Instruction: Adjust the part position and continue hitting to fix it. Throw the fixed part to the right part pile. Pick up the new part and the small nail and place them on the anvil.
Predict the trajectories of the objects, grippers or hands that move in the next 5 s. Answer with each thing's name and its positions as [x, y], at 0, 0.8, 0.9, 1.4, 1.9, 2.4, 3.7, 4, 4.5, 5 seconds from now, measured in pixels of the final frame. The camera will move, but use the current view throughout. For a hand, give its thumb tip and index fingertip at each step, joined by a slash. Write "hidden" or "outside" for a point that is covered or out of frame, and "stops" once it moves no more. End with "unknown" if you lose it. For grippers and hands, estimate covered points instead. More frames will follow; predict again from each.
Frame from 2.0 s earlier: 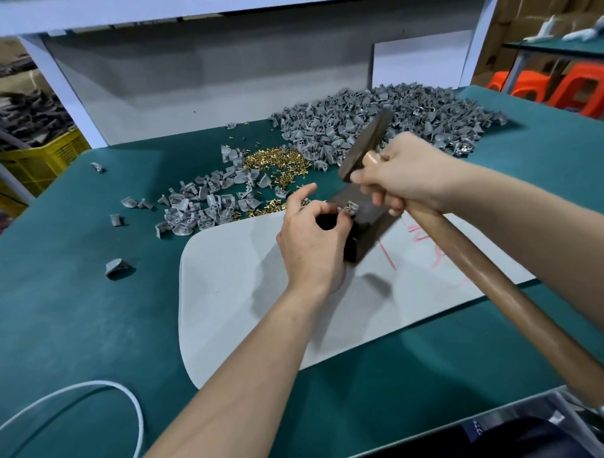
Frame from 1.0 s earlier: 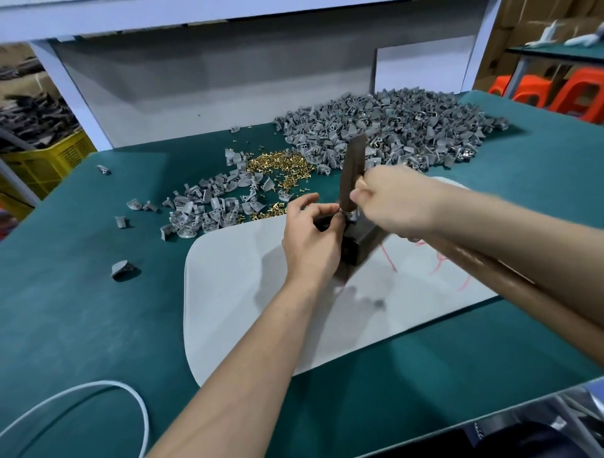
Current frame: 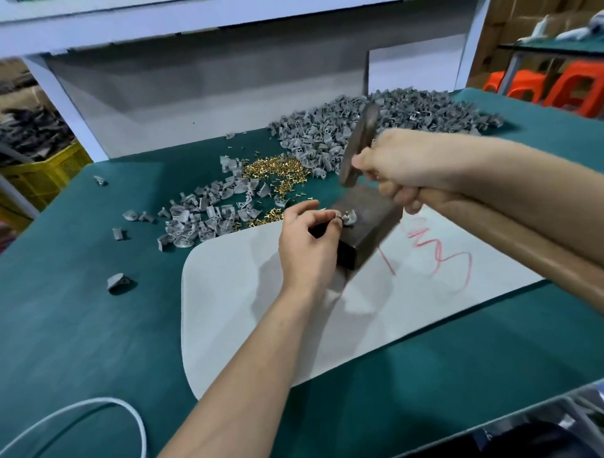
wooden-handled hammer: [462, 213] [468, 236] [466, 236] [459, 234] [461, 233] [462, 238] [463, 231] stops
small grey plastic part: [348, 218] [367, 221] [371, 221] hidden hidden hidden hidden hidden hidden hidden
small grey plastic part: hidden hidden hidden hidden hidden hidden hidden [347, 211] [348, 199] [358, 192]
left hand: [338, 219]/[341, 217] [354, 224]/[361, 230] [364, 221]/[364, 232] [266, 194]/[272, 182] [268, 176]/[278, 178] [300, 191]/[305, 193] [359, 207]/[354, 206] [359, 207]/[353, 205] [353, 198]/[352, 187] [356, 207]/[368, 188]
right hand: [352, 161]/[368, 178] [412, 170]/[415, 180] [412, 169]/[415, 181] [415, 167]/[415, 179] [413, 169]/[414, 179] [410, 171]/[414, 181] [361, 217]/[349, 208] [358, 216]/[349, 203] [363, 200]/[361, 196] [369, 197]/[371, 195]

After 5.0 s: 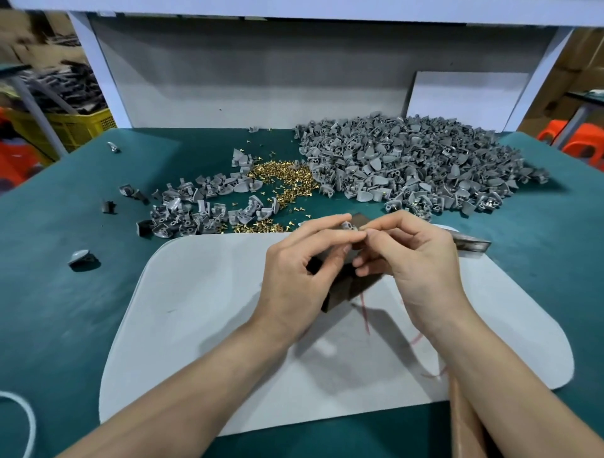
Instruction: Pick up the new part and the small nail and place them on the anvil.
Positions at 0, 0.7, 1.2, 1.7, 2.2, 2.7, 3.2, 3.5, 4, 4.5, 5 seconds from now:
small grey plastic part: [348, 228] [340, 238] [346, 234] [344, 228] [350, 232] [351, 234] [350, 234] [350, 234] [353, 239] stops
small brass nail: [349, 237] [347, 240] [353, 234] [355, 231] [357, 234] [356, 237] [357, 236] [357, 238] [360, 247] [360, 243] [361, 240]
left hand: [343, 244]/[360, 227] [349, 254]/[340, 187] [352, 247]/[355, 221] [346, 241]/[347, 217] [356, 251]/[354, 220] [357, 252]/[354, 221] [356, 254]/[354, 224] [356, 254]/[353, 222] [358, 261]/[358, 228] [356, 264]/[358, 232] [357, 254]/[358, 223]
right hand: [361, 236]/[361, 235] [345, 241]/[350, 240] [350, 235]/[356, 236] [353, 232]/[358, 230] [354, 236]/[361, 234] [353, 238]/[361, 239] [356, 238]/[361, 241] [356, 238]/[360, 240] [355, 243]/[363, 244] [354, 247]/[360, 249] [373, 232]/[371, 235]

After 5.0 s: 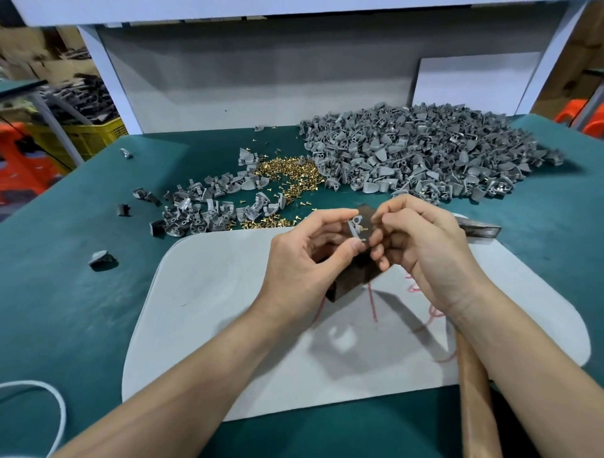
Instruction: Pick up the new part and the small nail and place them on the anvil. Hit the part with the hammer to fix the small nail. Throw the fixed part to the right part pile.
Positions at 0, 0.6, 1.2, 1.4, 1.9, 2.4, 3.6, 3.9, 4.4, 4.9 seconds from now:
wooden-handled hammer: [467, 354] [467, 354] [481, 327] [523, 329] [446, 331] [455, 325] [480, 307] [483, 325] [445, 323] [463, 334]
small grey plastic part: [356, 228] [355, 227] [349, 240] [349, 240] [349, 244] [350, 242] [349, 240] stops
small brass nail: [364, 229] [362, 227] [349, 236] [349, 235] hidden hidden hidden [351, 234] stops
left hand: [361, 243]/[361, 212] [359, 243]/[357, 214] [343, 240]/[339, 238] [343, 241]/[342, 238] [341, 243]/[338, 241] [341, 240]/[339, 240] [340, 241]/[343, 241] [342, 241]/[343, 243] [340, 240]/[343, 245] [341, 239]/[342, 248]
right hand: [377, 221]/[375, 224] [368, 226]/[371, 224] [444, 242]/[469, 255] [465, 232]/[476, 238] [358, 207]/[368, 247] [375, 192]/[391, 230] [414, 173]/[412, 206] [447, 208]/[439, 227] [416, 222]/[411, 247] [430, 232]/[444, 250]

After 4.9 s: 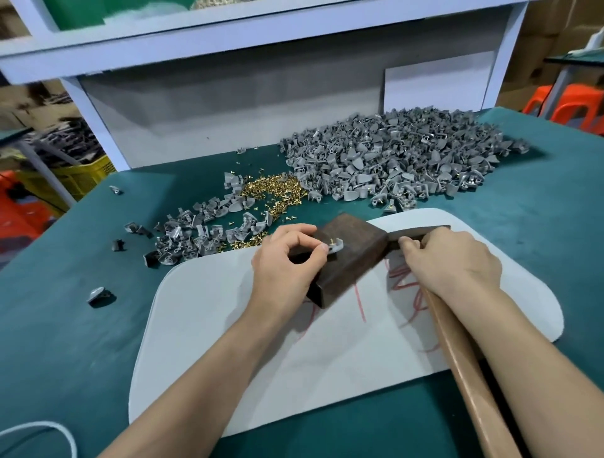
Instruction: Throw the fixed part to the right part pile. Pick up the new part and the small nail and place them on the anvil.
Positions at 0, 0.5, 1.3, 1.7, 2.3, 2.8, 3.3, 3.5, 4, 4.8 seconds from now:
wooden-handled hammer: [445, 323] [436, 320] [435, 318] [440, 317] [429, 357] stops
left hand: [324, 247]/[326, 256] [282, 218]/[286, 205] [285, 209]/[287, 208] [323, 239]/[327, 237] [325, 255]/[331, 251] [322, 249]/[326, 222] [334, 254]/[331, 226] [334, 252]/[336, 230] [333, 254]/[333, 232] [331, 258]/[331, 235]
right hand: [408, 231]/[424, 246] [404, 229]/[420, 249] [399, 229]/[416, 253] [392, 213]/[397, 218] [329, 254]/[327, 251] [341, 240]/[341, 242] [339, 240]/[342, 244] [339, 240]/[341, 243] [338, 241]/[342, 243] [338, 246]/[339, 247]

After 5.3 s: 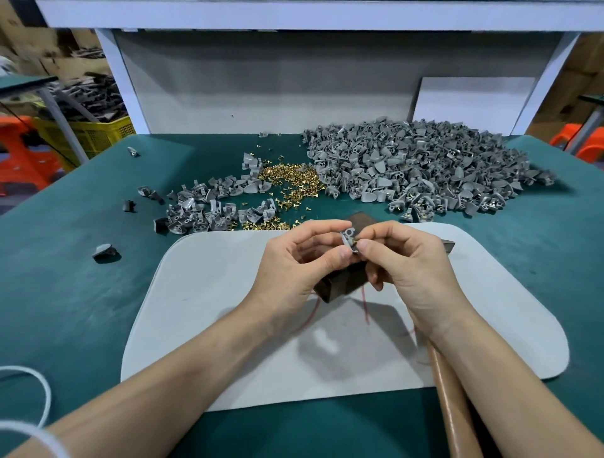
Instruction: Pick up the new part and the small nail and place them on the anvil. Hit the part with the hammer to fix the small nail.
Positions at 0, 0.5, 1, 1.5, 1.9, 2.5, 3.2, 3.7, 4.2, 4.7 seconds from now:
wooden-handled hammer: [438, 359] [438, 359] [438, 359] [438, 359] [438, 359] [435, 326] [493, 315] [421, 320] [405, 314] [400, 319]
small grey plastic part: [349, 240] [351, 240] [352, 243] [350, 239] [349, 238] [335, 232] [330, 242] stops
small brass nail: [356, 242] [357, 244] [358, 243] [358, 241] [357, 241] [343, 231] [331, 237] hidden hidden hidden
left hand: [350, 256]/[351, 227] [355, 257]/[355, 227] [353, 261]/[356, 231] [350, 257]/[352, 227] [354, 257]/[352, 227] [339, 243]/[339, 222] [325, 238]/[329, 235] [324, 242]/[322, 242] stops
right hand: [354, 243]/[356, 242] [353, 244]/[359, 245] [357, 248]/[360, 250] [356, 246]/[356, 244] [370, 245]/[360, 236] [419, 238]/[425, 241] [442, 219]/[427, 245] [352, 205]/[369, 235] [339, 201]/[357, 223] [338, 204]/[356, 225]

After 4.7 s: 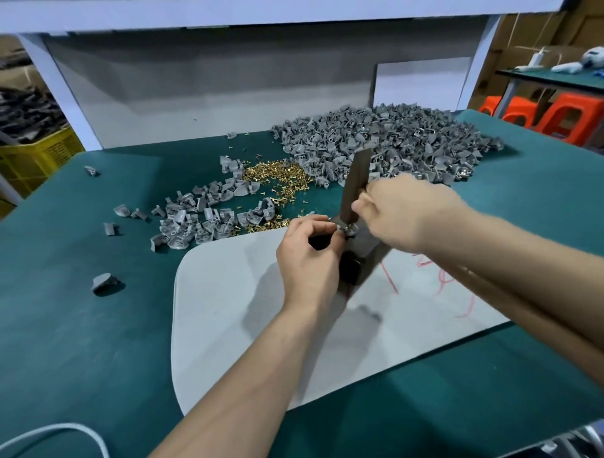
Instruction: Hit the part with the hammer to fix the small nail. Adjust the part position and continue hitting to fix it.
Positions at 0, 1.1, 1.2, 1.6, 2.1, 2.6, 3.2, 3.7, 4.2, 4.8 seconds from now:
wooden-handled hammer: [464, 278] [479, 276] [478, 275] [473, 297] [501, 326] stops
left hand: [340, 233]/[343, 231] [347, 227]/[350, 231] [347, 227]/[350, 231] [348, 232]/[347, 229] [346, 220]/[354, 212] [360, 235]/[356, 213] [359, 236]/[360, 216] [358, 232]/[351, 212] [364, 233]/[354, 224] [361, 235]/[351, 224]
right hand: [355, 189]/[378, 206] [417, 199]/[418, 220] [417, 202]/[420, 223] [423, 222]/[445, 238] [355, 227]/[354, 224] [360, 226]/[359, 226] [359, 232]/[364, 233] [356, 230]/[349, 226] stops

